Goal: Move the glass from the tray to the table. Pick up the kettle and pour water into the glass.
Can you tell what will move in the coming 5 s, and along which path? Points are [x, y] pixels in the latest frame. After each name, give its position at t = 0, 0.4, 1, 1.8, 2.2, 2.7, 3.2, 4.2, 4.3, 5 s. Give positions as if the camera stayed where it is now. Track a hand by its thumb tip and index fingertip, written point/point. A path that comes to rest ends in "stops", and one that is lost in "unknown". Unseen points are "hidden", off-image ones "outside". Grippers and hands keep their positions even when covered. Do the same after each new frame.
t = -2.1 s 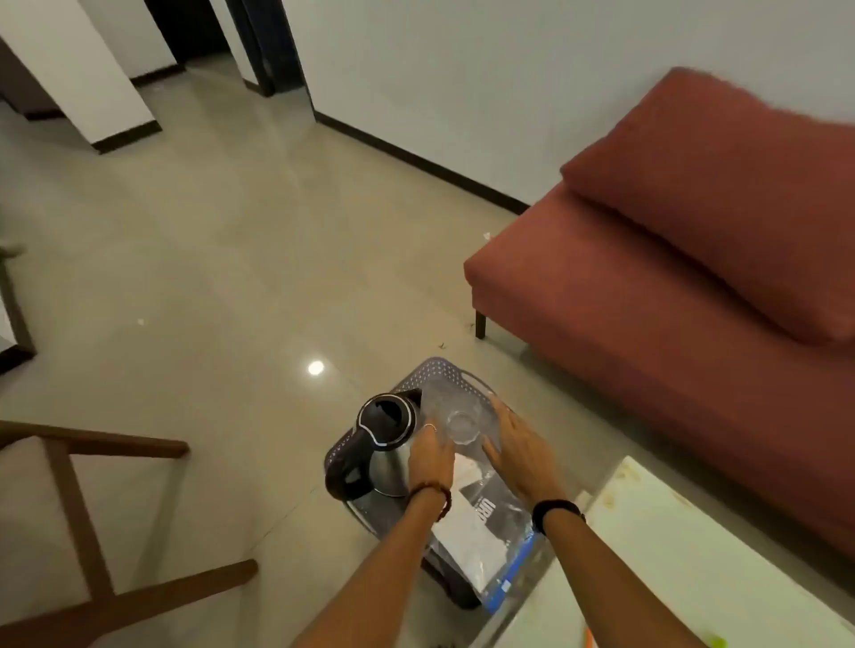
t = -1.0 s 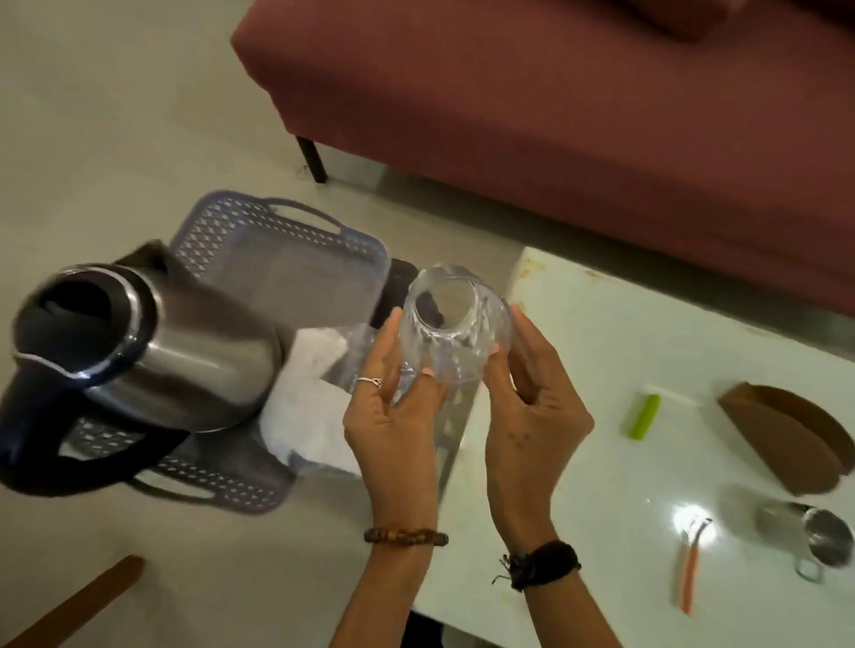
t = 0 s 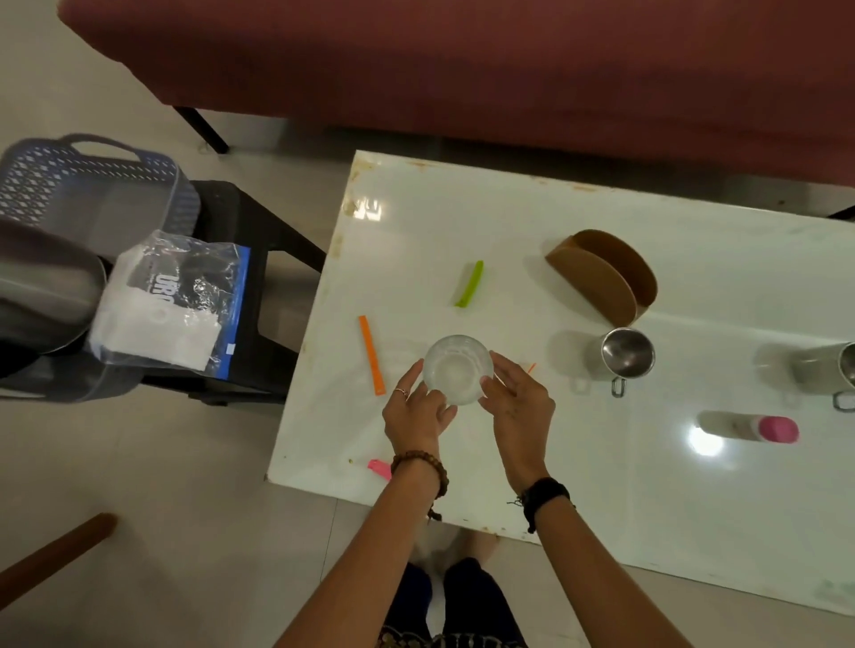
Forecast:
steel kettle with black handle: [43, 294] [43, 294] [43, 294] [31, 255] outside [210, 339] [562, 466] [561, 469] [562, 468] [574, 459]
left hand: [443, 399]/[426, 365] [423, 393]/[406, 372] outside/[10, 446] outside outside [192, 435]/[178, 406] [453, 424]/[399, 351] [467, 401]/[443, 332] stops
right hand: [486, 381]/[490, 354] [480, 381]/[490, 354] [10, 431]/outside outside outside outside/[10, 511] [571, 529]/[599, 586] [543, 479]/[575, 524] [542, 477]/[573, 522] [537, 456]/[573, 501]

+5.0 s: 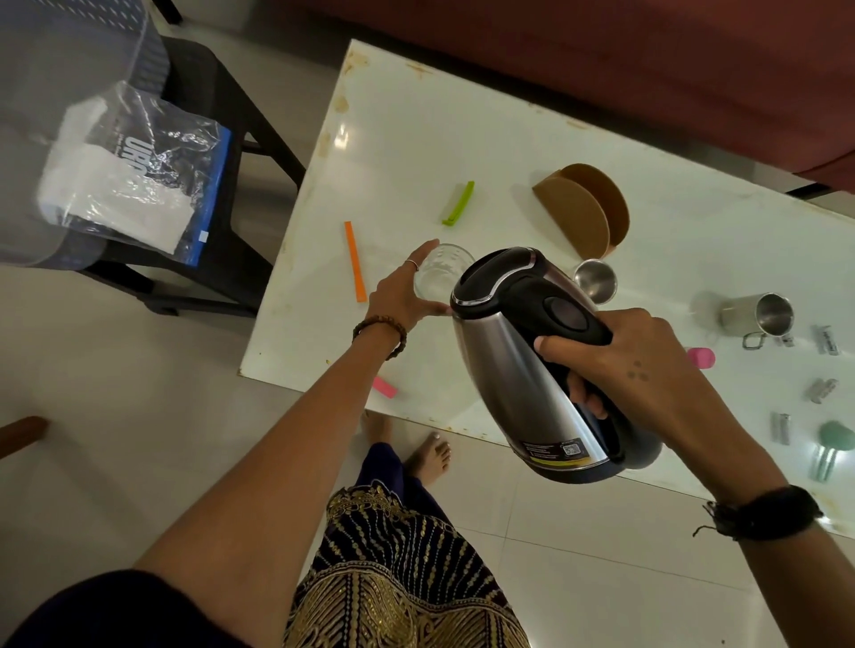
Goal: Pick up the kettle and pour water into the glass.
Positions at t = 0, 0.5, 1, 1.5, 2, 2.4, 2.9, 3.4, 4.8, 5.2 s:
steel kettle with black handle: [544, 363] [552, 364] [549, 366] [546, 371] [552, 373] [556, 373] [554, 374] [562, 373] [549, 374] [551, 372]
right hand: [535, 331]/[566, 363] [544, 334]/[579, 370] [545, 336]/[576, 372] [538, 343]/[562, 371] [542, 347]/[563, 369] [545, 352]/[563, 374] [541, 351]/[560, 370] [548, 348]/[574, 374] [533, 338]/[564, 372] [530, 339]/[552, 367]

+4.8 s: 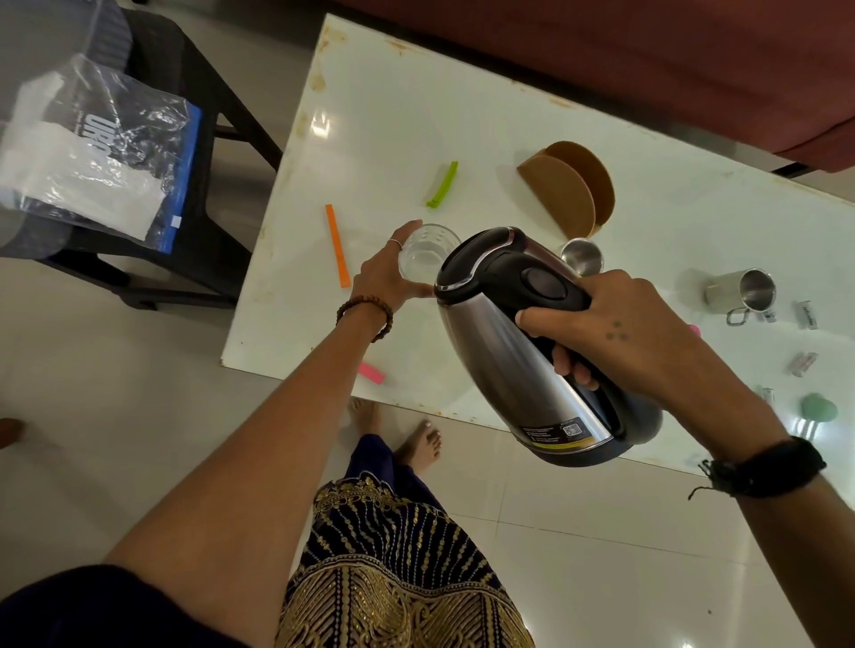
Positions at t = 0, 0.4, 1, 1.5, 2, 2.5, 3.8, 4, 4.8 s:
steel kettle with black handle: [537, 347] [539, 346] [538, 343] [545, 342] [544, 338] [542, 334] [542, 339] [541, 338] [506, 323]
left hand: [439, 289]/[416, 222] [438, 289]/[417, 223] [437, 290]/[416, 224] [438, 292]/[417, 224] [439, 291]/[418, 225] [438, 292]/[417, 225] [438, 293]/[418, 224] [435, 291]/[418, 224] [411, 284]/[404, 255]
right hand: [520, 312]/[552, 344] [517, 313]/[541, 340] [517, 310]/[547, 333] [524, 308]/[555, 331] [524, 307]/[552, 320] [517, 303]/[535, 319] [515, 301]/[535, 319] [512, 301]/[534, 319] [523, 319]/[565, 364]

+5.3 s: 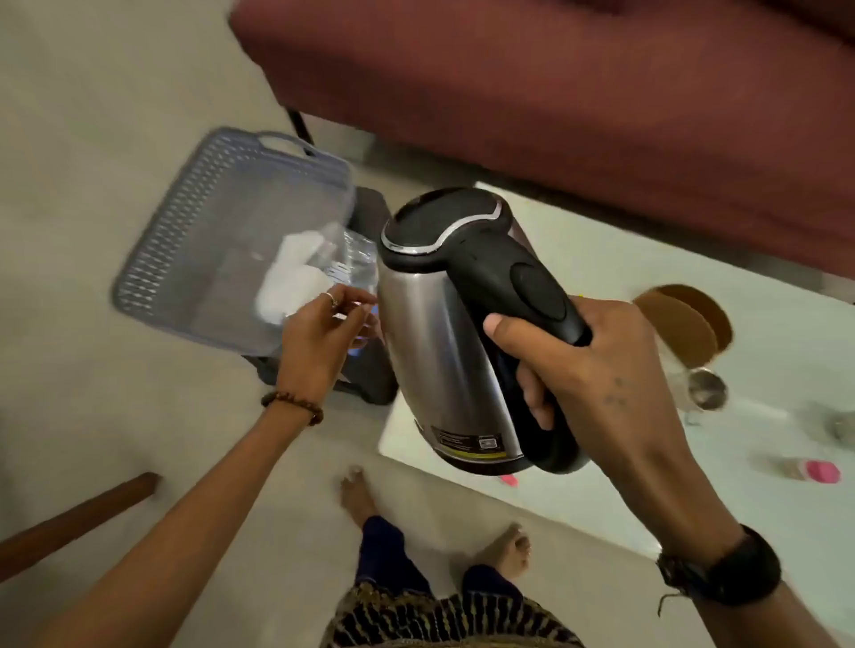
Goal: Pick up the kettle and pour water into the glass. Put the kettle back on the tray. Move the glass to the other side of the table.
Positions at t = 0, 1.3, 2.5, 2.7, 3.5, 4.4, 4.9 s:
clear drinking glass: hidden hidden [568, 371] [568, 374] [827, 357] [832, 348] [819, 351]
steel kettle with black handle: [470, 330] [272, 237] [164, 252] stops
left hand: [360, 305]/[370, 306] [101, 255]/[113, 243] [569, 414]/[534, 361] [583, 413]/[544, 345] outside/[833, 311] outside/[840, 318] outside/[833, 321]
right hand: [494, 317]/[531, 369] [48, 272]/[89, 266] [601, 420]/[612, 401] [567, 407]/[593, 360] [809, 393]/[843, 322] [835, 377]/[854, 328] [826, 380]/[846, 332]

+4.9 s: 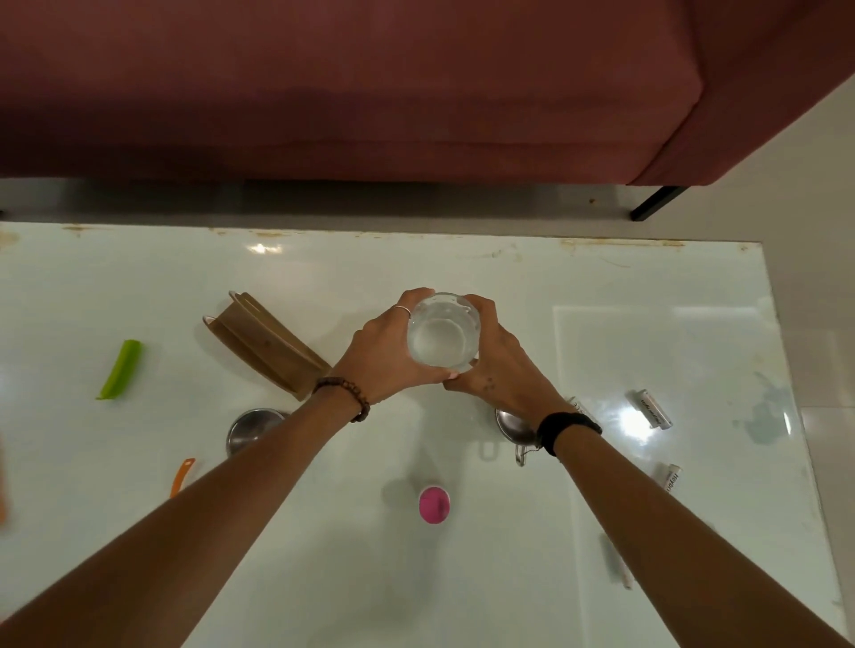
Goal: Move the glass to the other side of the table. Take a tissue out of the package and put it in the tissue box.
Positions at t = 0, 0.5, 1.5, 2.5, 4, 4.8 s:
left hand: [464, 373]/[433, 291] [466, 364]/[419, 278] outside outside outside outside
right hand: [437, 379]/[456, 301] [450, 374]/[481, 289] outside outside outside outside

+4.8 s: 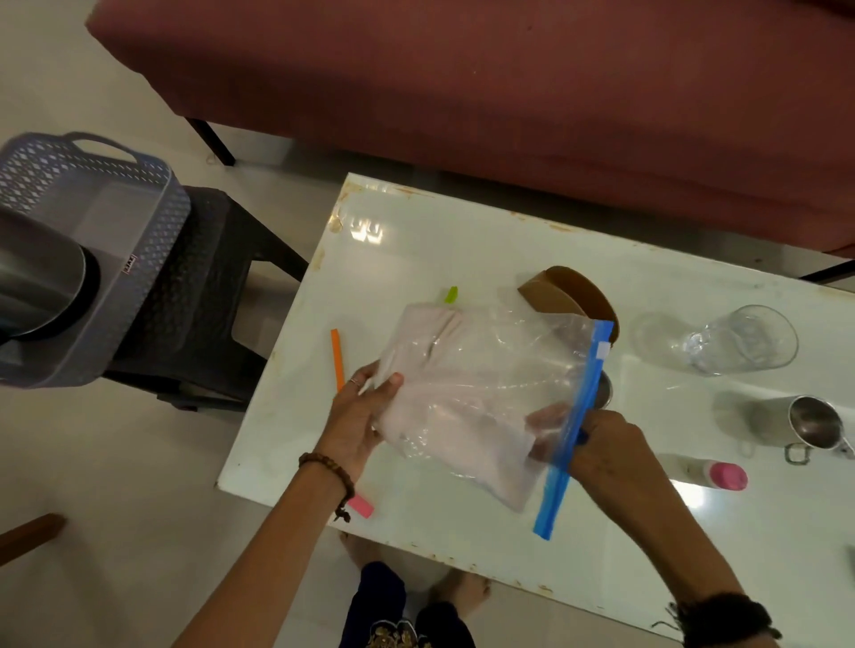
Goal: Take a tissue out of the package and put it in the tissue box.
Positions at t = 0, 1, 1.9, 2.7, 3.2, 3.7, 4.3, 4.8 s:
clear tissue bag with blue zipper: [492, 398] [443, 428] stops
white tissue: [501, 434] [514, 387] [502, 423] [527, 397] [529, 391] [549, 387] [598, 424] [613, 410]
left hand: [402, 377]/[394, 363] [450, 351]/[505, 366] [474, 403]/[488, 375] [456, 358]/[474, 386] [444, 324]/[478, 315] [505, 347]/[507, 331] [591, 421]/[599, 408] [592, 389]/[603, 383]
right hand: [526, 431]/[522, 421] [519, 403]/[540, 421] [555, 415]/[535, 397] [595, 383]/[597, 399] [569, 396]/[576, 362] [591, 409]/[607, 368] [648, 398]/[629, 376] [622, 408]/[633, 377]

